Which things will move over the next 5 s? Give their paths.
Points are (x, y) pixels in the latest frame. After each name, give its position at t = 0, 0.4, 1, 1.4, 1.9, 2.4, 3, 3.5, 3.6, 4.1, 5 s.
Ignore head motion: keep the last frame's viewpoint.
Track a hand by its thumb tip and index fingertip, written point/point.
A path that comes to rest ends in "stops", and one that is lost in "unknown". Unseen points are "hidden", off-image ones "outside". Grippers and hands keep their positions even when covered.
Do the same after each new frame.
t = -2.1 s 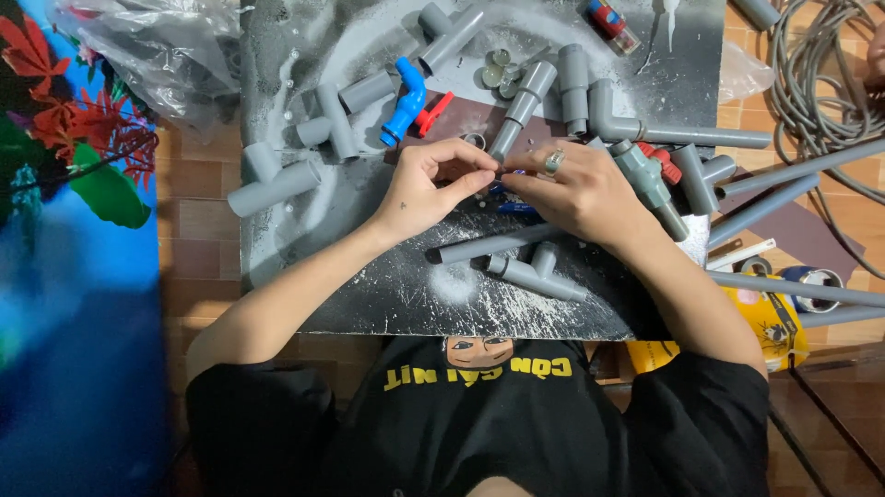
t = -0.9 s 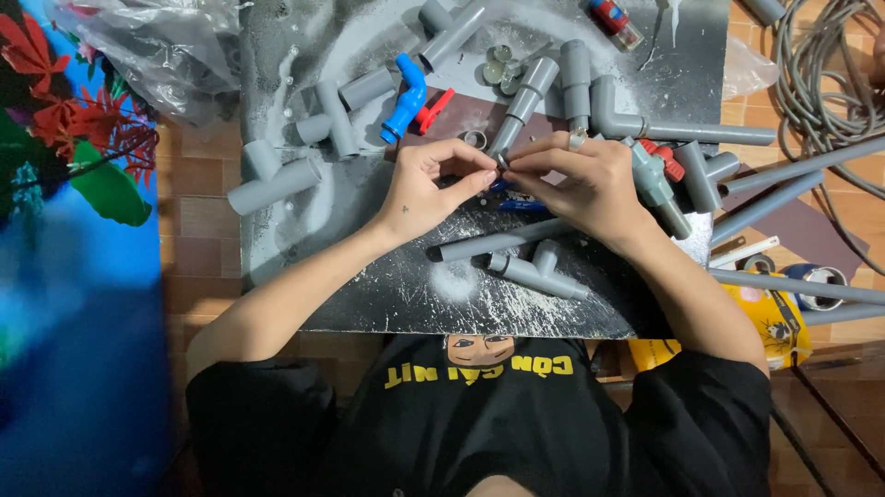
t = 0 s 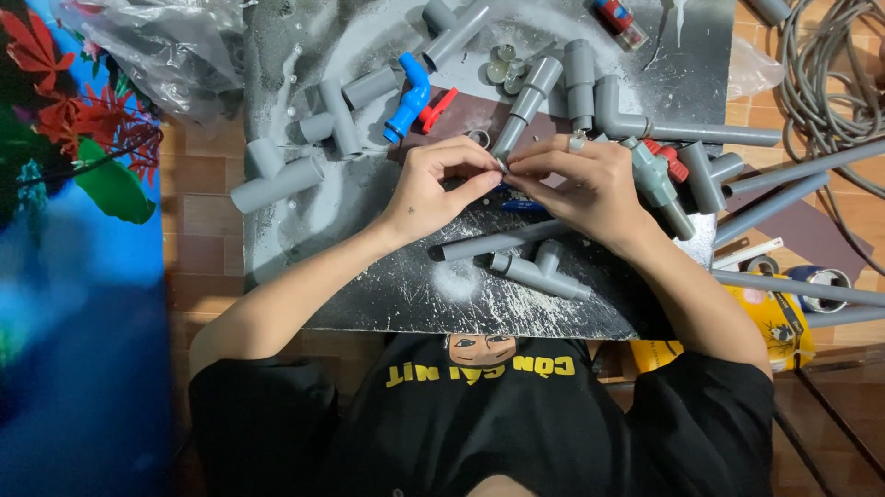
right hand: (514, 172)/(513, 171) (517, 169)/(510, 166) (521, 167)/(510, 164) (521, 165)/(509, 164) (524, 162)/(514, 159) (527, 158)/(519, 156) (521, 160)/(514, 158) (519, 164)/(510, 163) (517, 165)/(510, 167) (524, 160)/(522, 160) (519, 166)/(516, 165)

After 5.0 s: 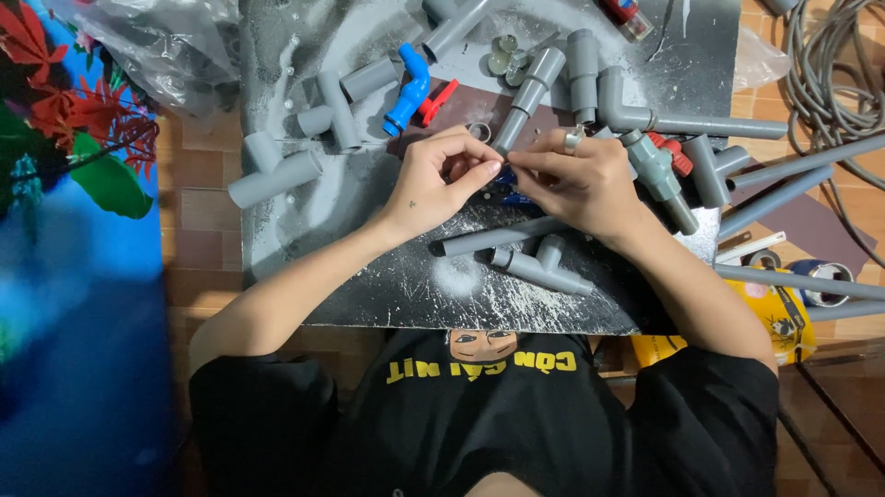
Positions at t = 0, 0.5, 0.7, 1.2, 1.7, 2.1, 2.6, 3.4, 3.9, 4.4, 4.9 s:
thin curved grey plastic sliver: (505, 162) (505, 152) (504, 150) (504, 149) (507, 155) (503, 162) (505, 157) (510, 146) (530, 129) (504, 157) (504, 155)
left hand: (495, 164)/(500, 162) (494, 157)/(497, 152) (492, 154)/(496, 148) (492, 156)/(492, 151) (501, 156)/(503, 155) (498, 161)/(501, 161) (496, 155)/(498, 158) (498, 154)/(502, 154) (485, 138)/(486, 127) (510, 164)/(507, 134) (496, 151)/(491, 157)
right hand: (519, 160)/(516, 160) (517, 152)/(518, 148) (517, 148)/(517, 145) (518, 148)/(518, 137) (521, 153)/(512, 147) (528, 150)/(518, 161) (515, 158)/(518, 158) (520, 153)/(518, 144) (541, 134)/(538, 120) (517, 158)/(515, 150) (521, 155)/(519, 151)

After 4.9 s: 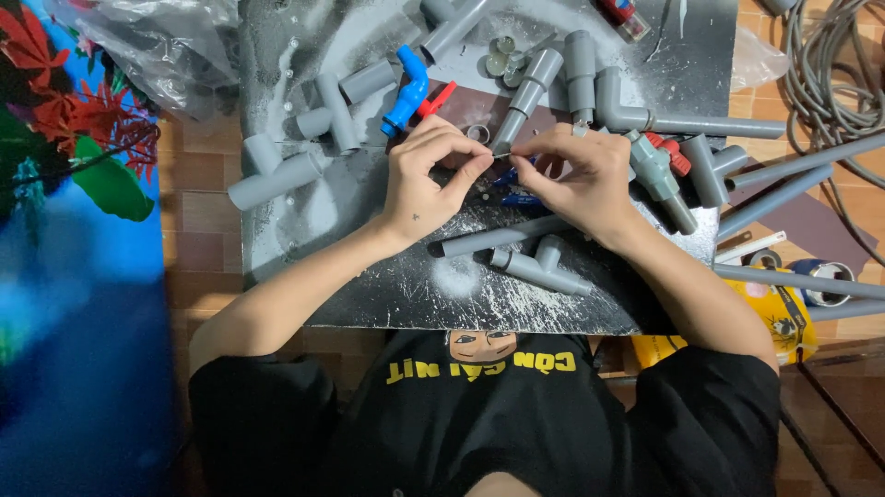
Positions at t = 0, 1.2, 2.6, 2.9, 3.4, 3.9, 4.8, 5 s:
thin curved grey plastic sliver: (501, 155) (503, 158) (529, 140) (504, 153) (509, 163) hidden hidden hidden
left hand: (492, 151)/(488, 157) (494, 152)/(500, 155) (482, 144)/(478, 157) (481, 149)/(485, 132) (504, 160)/(501, 168) stops
right hand: (518, 155)/(516, 151) (515, 157)/(518, 157) (539, 142)/(540, 142) (528, 151)/(521, 151) (525, 159)/(526, 154) (678, 78)/(673, 55) (715, 15)/(713, 10) unknown

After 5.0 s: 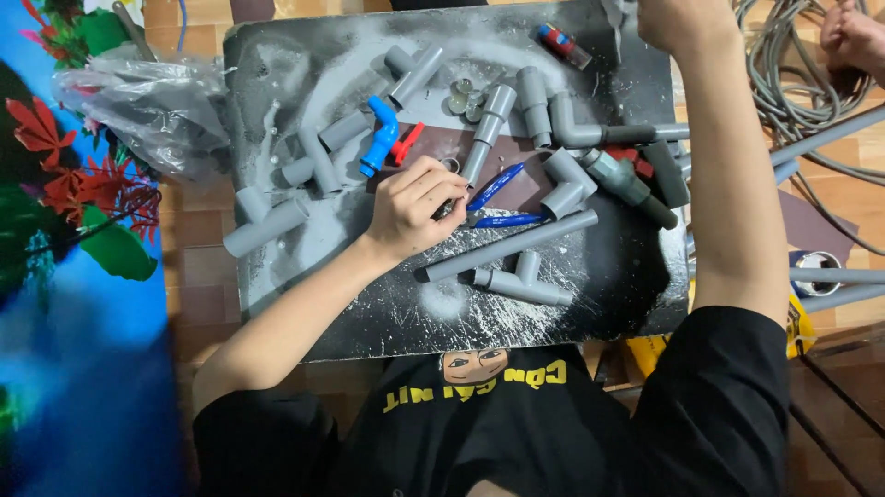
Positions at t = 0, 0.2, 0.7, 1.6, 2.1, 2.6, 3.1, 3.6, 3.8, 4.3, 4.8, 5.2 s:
small white glue bottle with long nozzle: (604, 35) (602, 41) (598, 58) (534, 111) (515, 131) (467, 179) (463, 186) (468, 191) (468, 194) (469, 200) stops
left hand: (462, 184)/(460, 194) (457, 187)/(460, 190) (455, 186)/(456, 192) (460, 187)/(461, 192) (463, 187)/(462, 188) (458, 193)/(456, 196) (453, 187)/(447, 192) (457, 190)/(459, 190) (457, 192)/(461, 191) (471, 204)/(468, 194) (468, 210)/(469, 197) (466, 209)/(468, 197)

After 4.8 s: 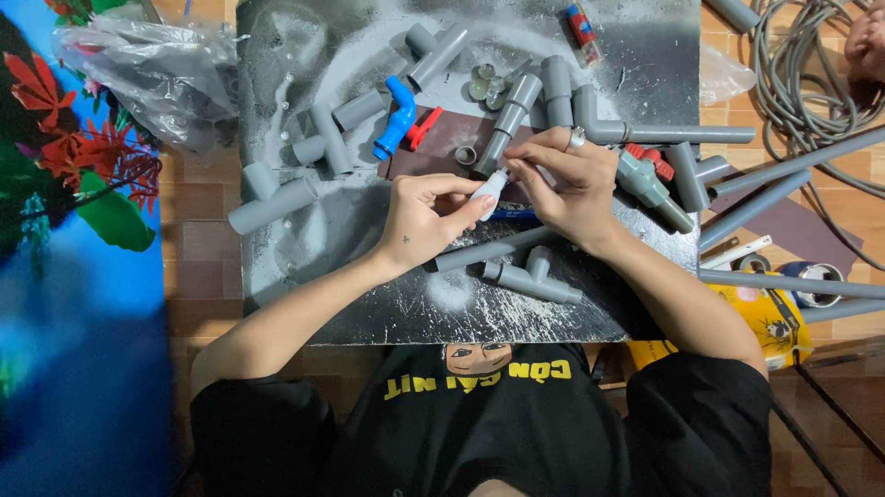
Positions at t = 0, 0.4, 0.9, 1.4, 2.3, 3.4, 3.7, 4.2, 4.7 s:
small white glue bottle with long nozzle: (487, 195) (486, 193) (492, 181) (494, 197) (478, 181) (461, 168) (471, 189) (484, 207) (464, 169)
left hand: (489, 200)/(491, 186) (486, 198)/(489, 185) (487, 186)/(494, 169) (482, 189)/(492, 180) (484, 186)/(477, 169) (454, 155)/(467, 142) (467, 166)/(481, 164) (480, 179)/(490, 193) (479, 171)/(478, 160)
right hand: (509, 155)/(509, 155) (513, 153)/(510, 155) (527, 141)/(515, 165) (521, 160)/(519, 194) (519, 149)/(515, 149) (492, 193)/(491, 194) (488, 217)/(492, 221) (503, 218)/(501, 225) (501, 177)/(499, 180)

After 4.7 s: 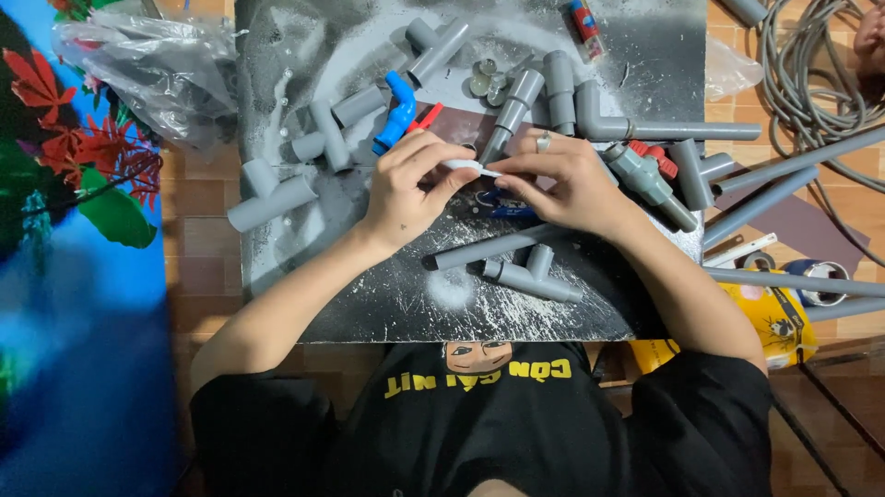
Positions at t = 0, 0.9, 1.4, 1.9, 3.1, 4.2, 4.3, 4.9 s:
small white glue bottle with long nozzle: (462, 166) (461, 166) (478, 188) (468, 166) (471, 198) (469, 176) (471, 177) (469, 193)
left hand: (477, 167)/(475, 156) (472, 169)/(480, 149) (478, 191)/(481, 176) (475, 167)/(485, 153) (482, 197)/(485, 198) (454, 179)/(480, 179) (456, 178)/(487, 181) (482, 175)/(494, 163)
right hand: (499, 174)/(497, 176) (505, 174)/(497, 178) (506, 195)/(494, 202) (509, 159)/(507, 161) (501, 201)/(504, 210) (518, 161)/(523, 161) (521, 163)/(530, 174) (526, 161)/(541, 192)

